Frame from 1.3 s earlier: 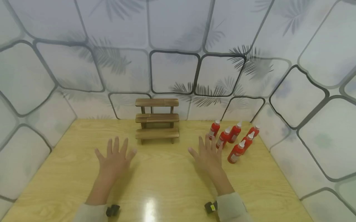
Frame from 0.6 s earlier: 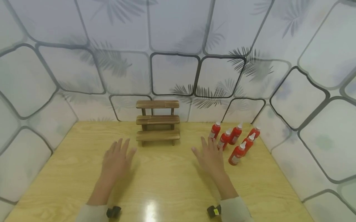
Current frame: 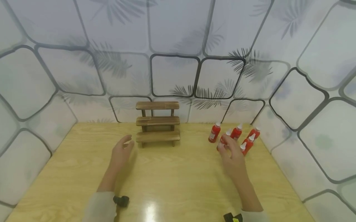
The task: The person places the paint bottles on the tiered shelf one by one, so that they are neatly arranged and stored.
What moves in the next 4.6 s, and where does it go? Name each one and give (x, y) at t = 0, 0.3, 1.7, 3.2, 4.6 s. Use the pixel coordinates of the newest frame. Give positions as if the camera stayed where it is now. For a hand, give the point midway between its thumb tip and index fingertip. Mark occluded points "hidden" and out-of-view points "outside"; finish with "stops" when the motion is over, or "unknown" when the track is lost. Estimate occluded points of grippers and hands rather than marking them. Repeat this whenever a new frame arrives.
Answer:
red paint bottle with white cap: (241, 152) (241, 152) (237, 155) (188, 123) (144, 96)
left hand: (132, 137) (133, 137) (139, 136) stops
right hand: (221, 140) (239, 143) (240, 149) (191, 115) (142, 86)

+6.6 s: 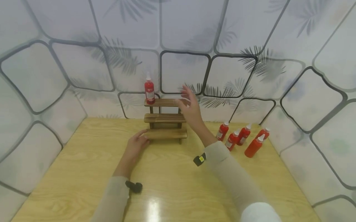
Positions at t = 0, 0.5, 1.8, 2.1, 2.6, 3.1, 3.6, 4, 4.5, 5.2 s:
red paint bottle with white cap: (232, 141) (232, 141) (232, 141) (232, 141) (227, 142) (218, 136) (204, 123) (194, 114) (178, 104) (168, 95)
right hand: (179, 93) (209, 116) (234, 136) (234, 136) (230, 136) (220, 130) (207, 117) (196, 108) (178, 96) (167, 87)

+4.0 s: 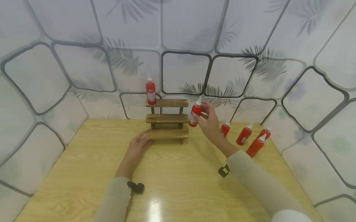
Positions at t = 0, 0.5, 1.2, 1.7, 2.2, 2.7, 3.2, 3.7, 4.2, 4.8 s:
red paint bottle with white cap: (195, 114) (179, 104) (169, 95) (167, 91) stops
right hand: (197, 108) (180, 96) (169, 87) (166, 85) (166, 85) (175, 89) (198, 109) (229, 118) (229, 125) (225, 126)

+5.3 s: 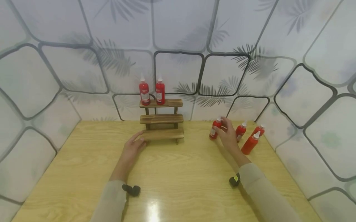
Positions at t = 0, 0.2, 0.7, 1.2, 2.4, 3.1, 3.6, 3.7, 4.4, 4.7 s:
red paint bottle with white cap: (215, 129) (212, 125) (202, 111) (187, 99) (174, 91) stops
right hand: (217, 122) (214, 118) (203, 104) (189, 92) (174, 83) (189, 95) (215, 111) (222, 114) (259, 132) (258, 137)

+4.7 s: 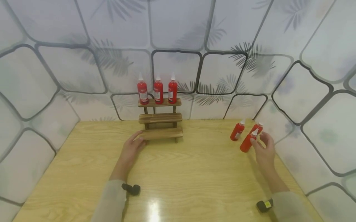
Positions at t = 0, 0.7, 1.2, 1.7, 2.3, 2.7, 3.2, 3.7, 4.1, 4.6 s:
red paint bottle with white cap: (248, 142) (247, 141) (232, 144) (212, 142) (189, 134) (176, 125) (159, 114) (147, 110) (144, 108) (143, 107)
right hand: (256, 135) (251, 135) (235, 136) (215, 135) (190, 127) (175, 117) (159, 106) (146, 102) (144, 101) (142, 101)

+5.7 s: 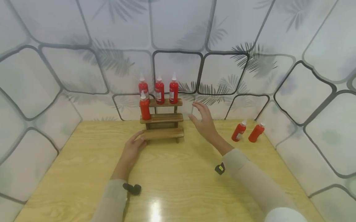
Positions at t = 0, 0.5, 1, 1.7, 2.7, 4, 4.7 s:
red paint bottle with white cap: (239, 132) (239, 132) (239, 132) (236, 132) (204, 122) (165, 108) (160, 107)
right hand: (191, 109) (231, 115) (244, 124) (239, 125) (207, 114) (165, 101) (160, 101)

